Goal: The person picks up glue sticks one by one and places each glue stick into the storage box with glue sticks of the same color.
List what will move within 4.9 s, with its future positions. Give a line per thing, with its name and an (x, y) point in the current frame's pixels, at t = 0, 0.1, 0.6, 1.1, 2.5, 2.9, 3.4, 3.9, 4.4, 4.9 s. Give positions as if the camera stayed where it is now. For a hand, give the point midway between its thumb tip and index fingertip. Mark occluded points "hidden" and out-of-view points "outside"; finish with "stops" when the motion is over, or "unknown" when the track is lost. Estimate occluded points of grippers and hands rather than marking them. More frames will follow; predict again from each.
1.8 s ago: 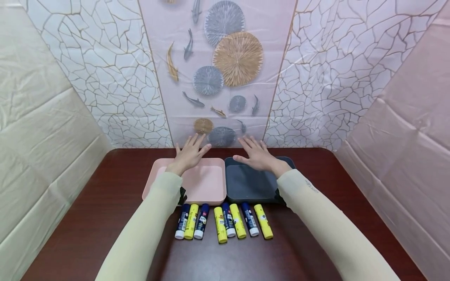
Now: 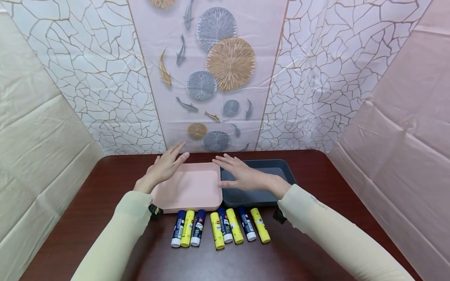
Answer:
left hand: (192, 147) (190, 148) (180, 150) (172, 155) (159, 166) (159, 169) (158, 175) (156, 178) stops
right hand: (221, 171) (220, 173) (218, 178) (217, 182) (205, 200) (200, 205) (195, 210) (192, 213) (190, 215) (188, 218)

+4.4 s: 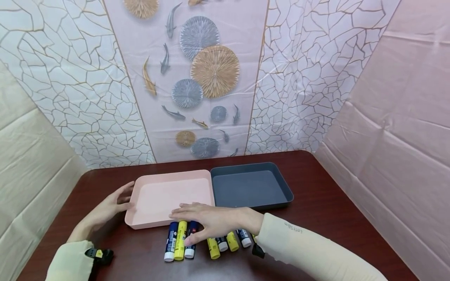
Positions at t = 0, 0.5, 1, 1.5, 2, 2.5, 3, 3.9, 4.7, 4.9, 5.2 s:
dark blue glue stick with white base: (172, 241) (172, 241) (172, 241) (172, 241) (172, 241) (172, 241) (172, 241) (164, 247) (160, 247) (158, 245) (156, 242)
right hand: (183, 226) (181, 229) (175, 235) (171, 239) (170, 241) (173, 241) (172, 242) (169, 246) (166, 247) (164, 246) (160, 244)

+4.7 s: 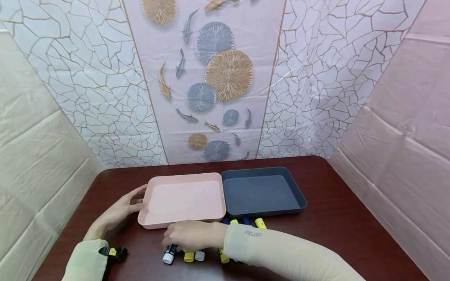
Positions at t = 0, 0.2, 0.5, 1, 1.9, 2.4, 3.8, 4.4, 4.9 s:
dark blue glue stick with white base: (172, 249) (170, 247) (168, 243) (167, 242) (173, 234) (186, 220) (206, 187) (205, 180) (198, 177)
right hand: (177, 249) (175, 248) (171, 245) (169, 245) (174, 236) (186, 222) (205, 188) (204, 180) (199, 177)

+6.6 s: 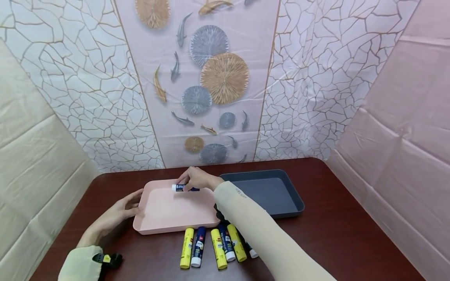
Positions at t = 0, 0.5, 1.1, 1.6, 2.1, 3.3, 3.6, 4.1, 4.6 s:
right hand: (185, 186) (186, 192) (188, 190) (192, 181) (194, 182) (199, 205) (196, 210) (192, 222) (188, 236)

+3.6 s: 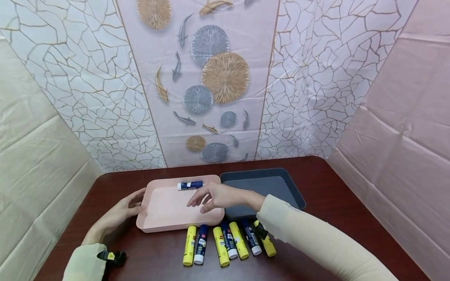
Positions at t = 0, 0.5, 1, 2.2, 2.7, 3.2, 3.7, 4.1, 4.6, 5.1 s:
yellow glue stick: (190, 245) (190, 245) (190, 245) (184, 251) (180, 251) (178, 247) (178, 241) (184, 234) (200, 223) (226, 208)
right hand: (199, 208) (194, 220) (191, 234) (188, 249) (185, 249) (182, 246) (180, 241) (186, 234) (201, 223) (226, 208)

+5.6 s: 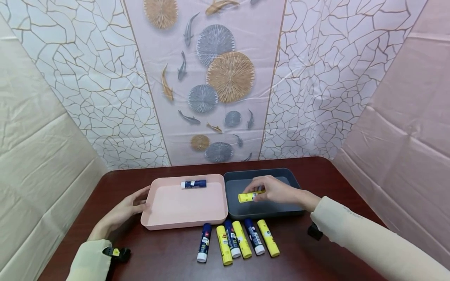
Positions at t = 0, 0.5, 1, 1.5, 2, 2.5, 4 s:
yellow glue stick: (251, 196) (257, 185) (258, 179) (255, 178) (254, 180) (255, 182) (256, 178)
right hand: (251, 196) (258, 184) (259, 179) (256, 177) (254, 179) (256, 179) (258, 174)

